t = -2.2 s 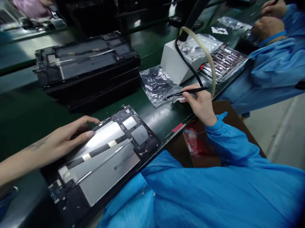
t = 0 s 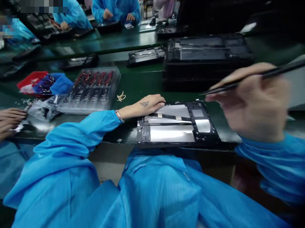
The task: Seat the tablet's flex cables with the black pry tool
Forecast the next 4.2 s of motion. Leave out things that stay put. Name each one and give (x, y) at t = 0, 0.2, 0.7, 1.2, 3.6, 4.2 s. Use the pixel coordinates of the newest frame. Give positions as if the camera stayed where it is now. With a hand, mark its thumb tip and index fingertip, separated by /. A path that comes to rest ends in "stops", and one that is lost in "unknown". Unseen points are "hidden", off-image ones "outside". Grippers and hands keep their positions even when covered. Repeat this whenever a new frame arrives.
black pry tool: (255, 77) (190, 80) (183, 90) (182, 90) hidden (166, 89)
left hand: (163, 103)/(164, 104) (163, 106)/(164, 108) (163, 107)/(165, 109) (163, 107)/(166, 109) (137, 89)/(148, 95) (152, 93)/(150, 92)
right hand: (247, 77)/(230, 80) (175, 85)/(174, 89) (173, 94)/(173, 98) (171, 93)/(172, 98) (145, 96)/(148, 106) (152, 95)/(151, 99)

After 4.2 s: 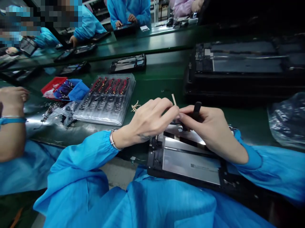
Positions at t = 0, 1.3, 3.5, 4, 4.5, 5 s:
black pry tool: (196, 110) (202, 105) (217, 120) (224, 106) (222, 115) (238, 132)
thin black flex cable: (178, 118) (176, 110) (177, 134) (180, 111) (189, 113) (201, 134)
left hand: (179, 115)/(174, 112) (191, 98)/(184, 111) (145, 154)/(147, 149) (188, 106)/(182, 109) (177, 112)/(180, 112) (176, 123)/(179, 121)
right hand: (177, 116)/(175, 119) (182, 106)/(177, 105) (186, 124)/(189, 127) (193, 107)/(189, 107) (197, 115)/(200, 121) (217, 133)/(221, 138)

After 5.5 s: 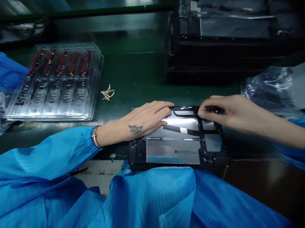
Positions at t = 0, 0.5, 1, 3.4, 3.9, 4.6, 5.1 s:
black pry tool: (214, 110) (213, 109) (212, 110) (292, 149) (299, 146) outside (284, 133)
open tablet with silver battery: (176, 136) (176, 136) (176, 136) (176, 131) (254, 117) (230, 114) (214, 117)
thin black flex cable: (182, 116) (183, 116) (184, 116) (185, 108) hidden hidden hidden
left hand: (166, 124)/(169, 118) (167, 120)/(168, 118) (165, 120)/(167, 118) (181, 104)/(179, 103) (199, 76)/(188, 83) (191, 72)/(161, 99) (181, 75)/(160, 99)
right hand: (197, 112)/(198, 113) (196, 112)/(196, 113) (195, 112)/(196, 114) outside/(278, 120) unknown

